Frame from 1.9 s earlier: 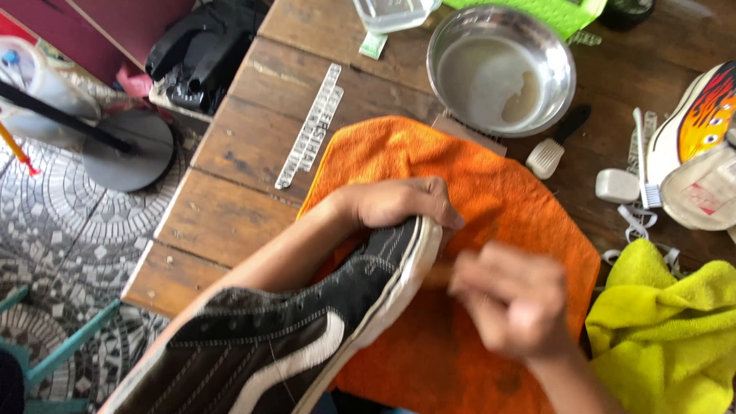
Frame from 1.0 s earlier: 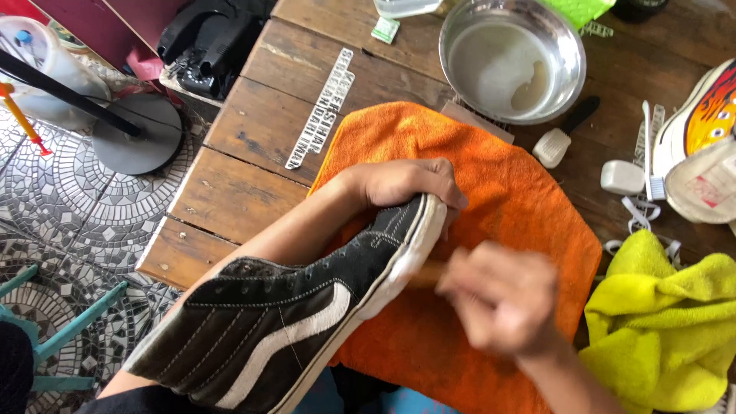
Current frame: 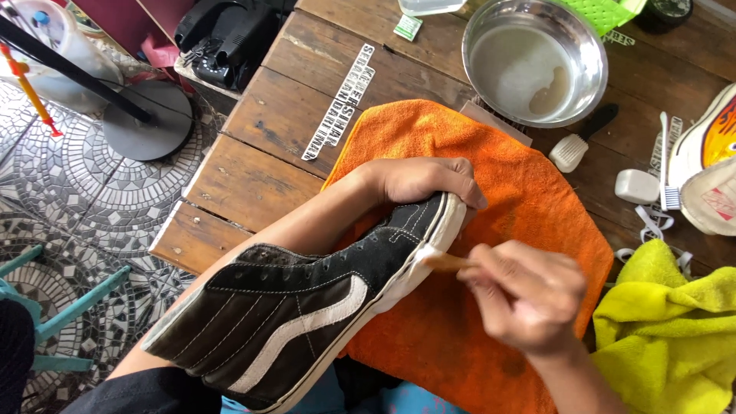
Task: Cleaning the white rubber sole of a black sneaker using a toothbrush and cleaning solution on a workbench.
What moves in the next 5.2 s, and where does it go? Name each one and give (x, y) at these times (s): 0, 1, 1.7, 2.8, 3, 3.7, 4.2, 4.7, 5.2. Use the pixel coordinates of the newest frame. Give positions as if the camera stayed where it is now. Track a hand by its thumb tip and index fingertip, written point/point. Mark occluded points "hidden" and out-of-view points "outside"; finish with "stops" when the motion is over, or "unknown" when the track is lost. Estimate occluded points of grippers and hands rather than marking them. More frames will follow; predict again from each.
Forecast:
wooden toothbrush: (462, 266) (479, 244) (483, 245) (478, 244) (488, 241) (496, 236) (496, 236) (492, 238) (487, 240)
left hand: (488, 205)/(448, 212) (480, 192)/(460, 220) (472, 205)/(465, 218) (476, 197)/(465, 209) (477, 210)/(453, 226) (465, 205)/(475, 219) (466, 216)/(466, 222) (478, 197)/(458, 214) (472, 207)/(461, 220)
right hand: (464, 267)/(467, 253) (485, 240)/(481, 242) (484, 249)/(480, 250) (483, 241)/(478, 251) (486, 246)/(486, 235) (501, 236)/(494, 243) (501, 234)/(494, 235) (493, 233)/(489, 241) (487, 233)/(483, 253)

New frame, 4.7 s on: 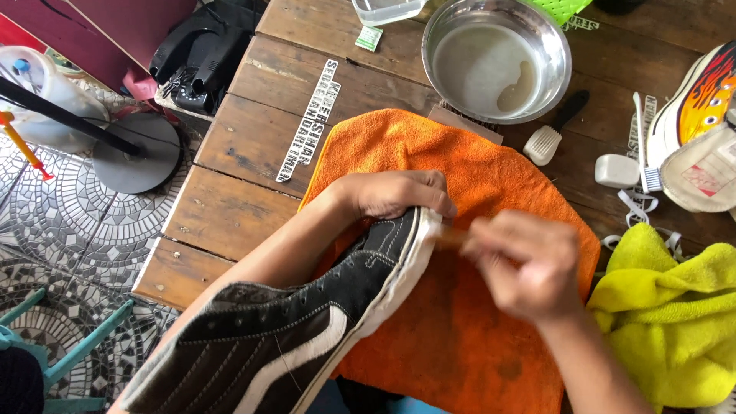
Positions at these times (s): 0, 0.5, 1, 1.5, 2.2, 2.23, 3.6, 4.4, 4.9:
black high-top sneaker: (287, 324) (289, 323) (291, 325) (290, 306) (284, 285) (287, 287) stops
wooden toothbrush: (467, 240) (461, 243) (456, 261) (515, 200) (558, 89) (557, 89) (552, 89) (538, 97) (548, 92)
left hand: (453, 198)/(436, 217) (449, 208)/(441, 223) (457, 211)/(441, 229) (452, 201)/(428, 233) (432, 145)/(409, 204) (433, 149)/(410, 206) (449, 172)/(432, 207) (452, 172)/(440, 206) (451, 172)/(445, 208)
right hand: (467, 235)/(464, 243) (461, 236)/(459, 256) (455, 251)/(452, 260) (515, 201)/(502, 212) (579, 105)/(586, 132) (580, 102)/(586, 129) (587, 103)/(583, 112) (564, 111)/(549, 120) (573, 113)/(566, 116)

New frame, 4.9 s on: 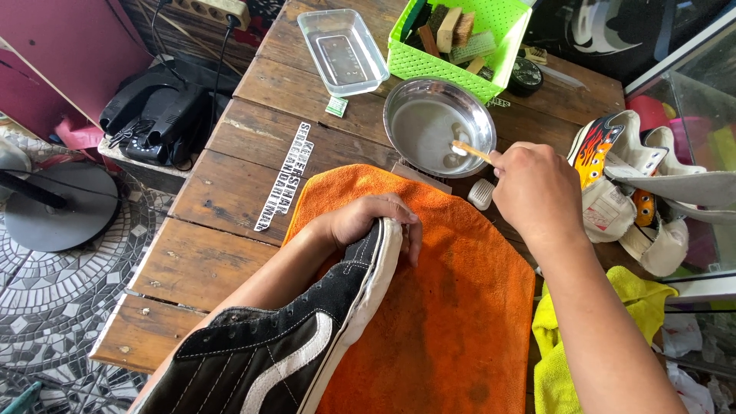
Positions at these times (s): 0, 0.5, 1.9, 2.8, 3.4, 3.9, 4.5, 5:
black high-top sneaker: (282, 334) (282, 331) (282, 331) (282, 330) (282, 328) (284, 330) (291, 349) (267, 359)
wooden toothbrush: (484, 155) (476, 161) (486, 164) (479, 161) (477, 163) (506, 180) (492, 170) (497, 176)
left hand: (420, 219)/(416, 249) (419, 221)/(421, 252) (423, 219)/(422, 252) (419, 219)/(420, 251) (420, 219)/(423, 251) (416, 221)/(415, 258) (431, 235)/(395, 249) (415, 239)/(409, 267)
right hand: (504, 171)/(498, 173) (494, 173)/(486, 179) (506, 186)/(489, 167) (501, 173)/(490, 163) (496, 180)/(489, 166) (515, 195)/(520, 183) (499, 184)/(502, 191) (511, 189)/(508, 196)

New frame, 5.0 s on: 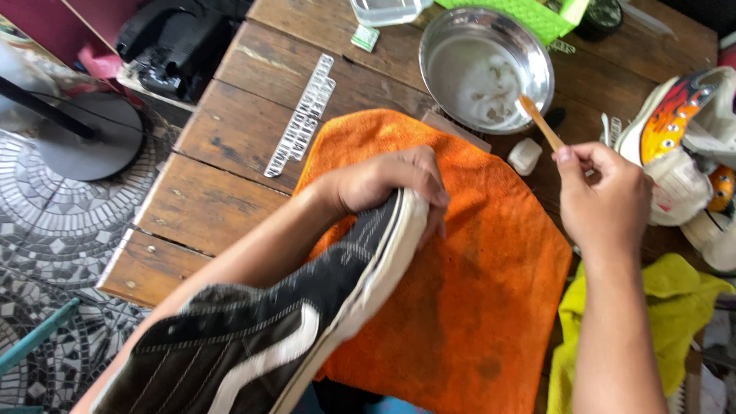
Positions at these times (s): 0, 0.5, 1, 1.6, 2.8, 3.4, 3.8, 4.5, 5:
black high-top sneaker: (267, 317) (283, 312) (290, 320) stops
wooden toothbrush: (550, 135) (564, 145) (489, 279) (453, 262) (454, 263) (458, 269) (460, 260) (476, 245) (470, 251)
left hand: (444, 202)/(432, 234) (464, 197)/(446, 235) (462, 207)/(435, 219) (469, 212)/(421, 220) (453, 207)/(432, 235) (468, 213)/(420, 222) (464, 209)/(415, 213) (466, 213)/(429, 234) (461, 212)/(426, 229)
right hand: (564, 151)/(560, 159) (581, 165)/(563, 160) (502, 279)/(495, 259) (463, 263)/(470, 254) (452, 255)/(456, 275) (464, 269)/(470, 271) (467, 260)/(466, 274) (480, 245)/(494, 247) (475, 251)/(487, 249)

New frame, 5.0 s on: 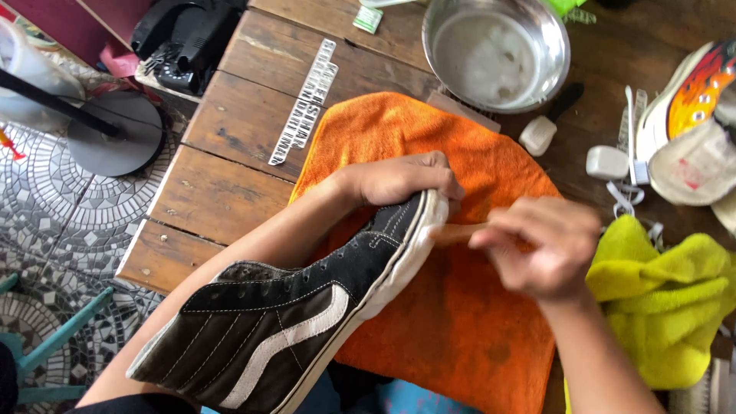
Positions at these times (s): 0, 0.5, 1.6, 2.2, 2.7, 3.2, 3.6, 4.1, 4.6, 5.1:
black high-top sneaker: (290, 301) (287, 302) (289, 300) (287, 305) (284, 299) (285, 297) (286, 300) (300, 290) (314, 286) (312, 293)
wooden toothbrush: (469, 232) (469, 232) (458, 250) (441, 271) (436, 272) (446, 254) (473, 216) (453, 235) (439, 257) (431, 277)
left hand: (460, 193)/(425, 211) (457, 193)/(432, 214) (452, 184)/(439, 199) (452, 191)/(436, 219) (448, 189)/(437, 212) (451, 185)/(439, 211) (445, 191)/(416, 207) (445, 187)/(421, 215) (436, 188)/(438, 211) (457, 196)/(448, 220)
right hand: (473, 232)/(487, 231) (469, 228)/(479, 248) (469, 222)/(472, 249) (445, 267)/(457, 271) (435, 268)/(450, 270) (449, 247)/(452, 268) (463, 233)/(462, 243) (456, 237)/(456, 252) (447, 254)/(454, 261) (435, 275)/(445, 270)

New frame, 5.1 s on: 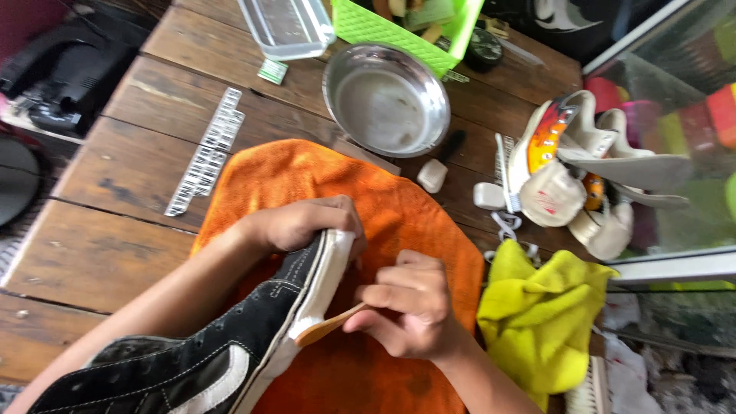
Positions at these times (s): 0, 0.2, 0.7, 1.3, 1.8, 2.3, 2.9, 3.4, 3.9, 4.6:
black high-top sneaker: (216, 354) (208, 357) (191, 364) (195, 367) (196, 366) (196, 367) (192, 366) (193, 361) (190, 361) (183, 368)
wooden toothbrush: (340, 319) (356, 294) (366, 271) (344, 319) (368, 274) (373, 261) (342, 317) (353, 306) (367, 274) (342, 314)
left hand: (365, 235)/(359, 259) (360, 232)/(349, 260) (358, 222)/(347, 254) (355, 220)/(353, 245) (362, 224)/(360, 232) (356, 218)/(354, 222) (355, 222)/(346, 252) (357, 226)/(346, 257) (359, 217)/(354, 249) (359, 230)/(347, 264)
right hand: (342, 317)/(355, 310) (353, 294)/(360, 306) (361, 273)/(374, 277) (345, 315)/(348, 333) (364, 273)/(367, 289) (372, 259)/(372, 275) (344, 316)/(351, 326) (355, 302)/(359, 317) (367, 282)/(378, 283) (342, 318)/(363, 313)

